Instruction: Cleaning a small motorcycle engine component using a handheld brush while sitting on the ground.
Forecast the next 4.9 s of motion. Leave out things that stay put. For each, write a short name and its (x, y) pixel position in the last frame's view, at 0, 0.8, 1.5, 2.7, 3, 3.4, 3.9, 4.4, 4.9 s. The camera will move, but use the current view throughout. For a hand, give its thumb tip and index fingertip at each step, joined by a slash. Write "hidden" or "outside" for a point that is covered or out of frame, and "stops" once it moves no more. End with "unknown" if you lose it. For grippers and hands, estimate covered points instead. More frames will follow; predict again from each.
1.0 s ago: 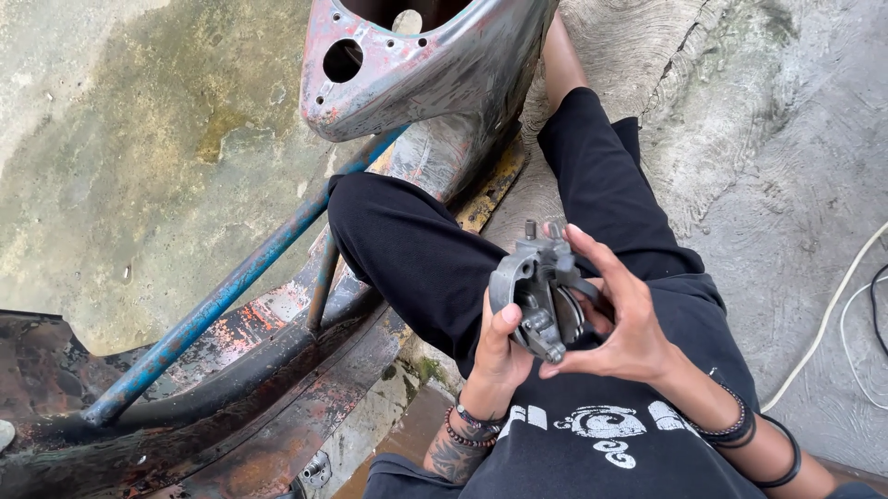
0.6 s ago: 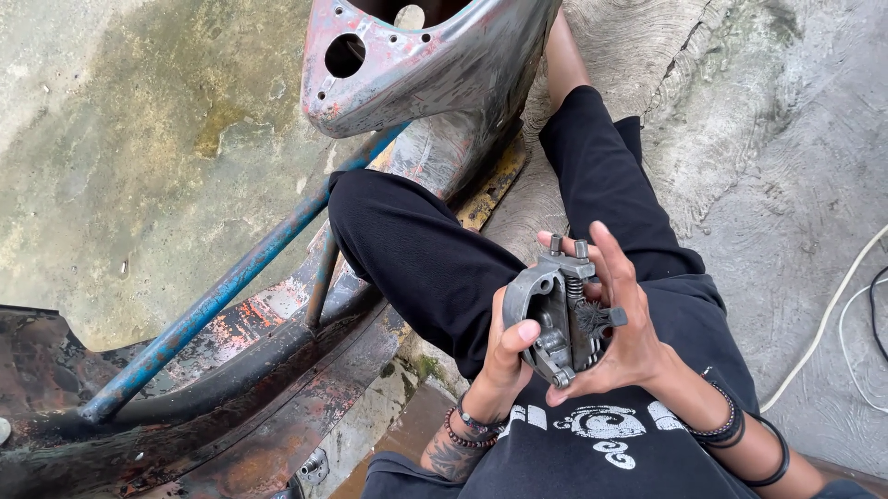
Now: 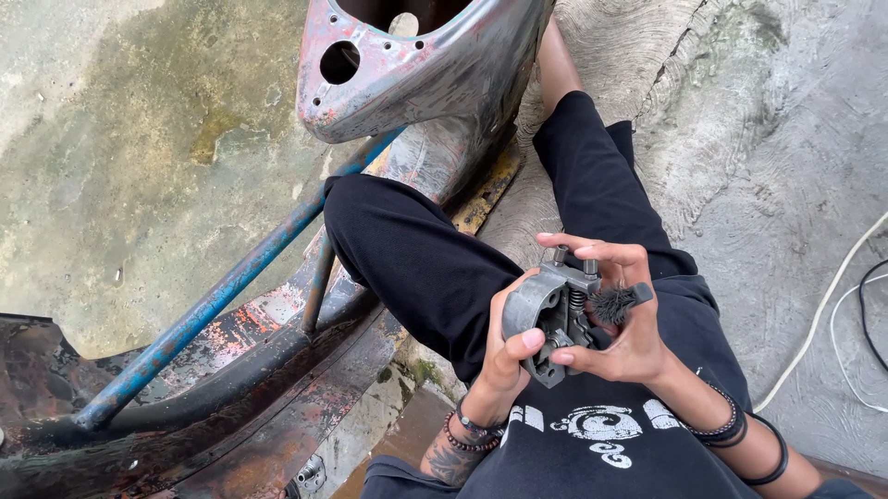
gray metal engine component: (551, 316) (542, 315) (555, 316) (552, 317) (548, 316) (505, 298) (476, 281) (414, 266) (396, 269)
small black bristle brush: (616, 305) (620, 298) (618, 298) (607, 310) (605, 305) (577, 287) (540, 271) (537, 272) (529, 287)
left hand: (545, 330)/(567, 296) (535, 314)/(551, 280) (552, 326)/(575, 288) (535, 319)/(548, 278) (541, 308)/(553, 263) (482, 303)/(510, 266) (431, 288)/(445, 252) (415, 276)/(417, 221) (384, 276)/(393, 226)
right hand: (540, 361)/(579, 260) (557, 356)/(567, 231) (561, 331)/(586, 244) (537, 365)/(549, 245) (533, 358)/(551, 246) (527, 332)/(536, 251) (517, 307)/(520, 282) (512, 297)/(513, 281) (498, 312)/(500, 288)

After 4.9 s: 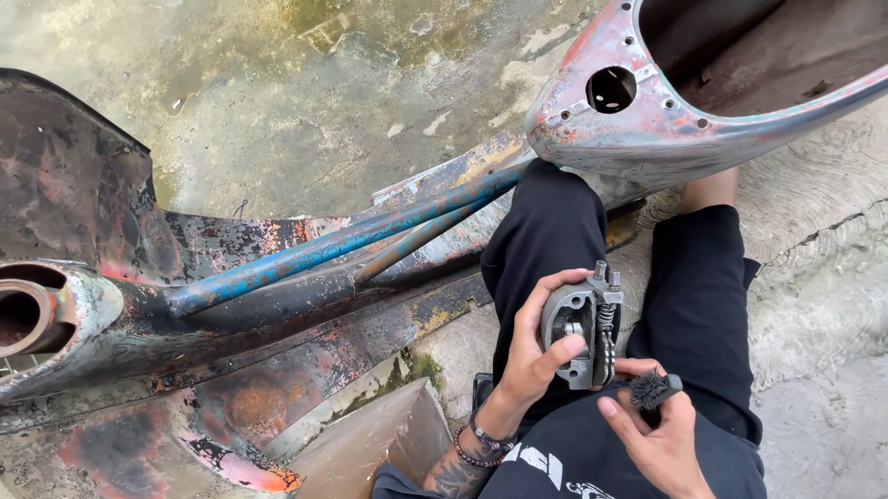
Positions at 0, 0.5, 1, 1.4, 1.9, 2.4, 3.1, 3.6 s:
gray metal engine component: (581, 330) (582, 332) (614, 351) (631, 378) (627, 380) (670, 391) (659, 390) (631, 371)
small black bristle brush: (651, 394) (647, 396) (656, 382) (655, 445) (663, 386) (703, 369) (707, 400) (686, 377)
left hand: (581, 339)/(586, 276) (574, 318)/(585, 284) (633, 384)/(628, 318) (631, 373)/(652, 345) (627, 361)/(647, 344) (679, 417)/(681, 375) (627, 365)/(655, 349) (607, 346)/(628, 332)
right hand: (603, 397)/(612, 373) (602, 402)/(608, 372) (632, 393)/(626, 360) (648, 412)/(611, 366) (628, 417)/(620, 390) (692, 401)/(644, 357) (688, 445)/(665, 382) (637, 413)/(643, 356)

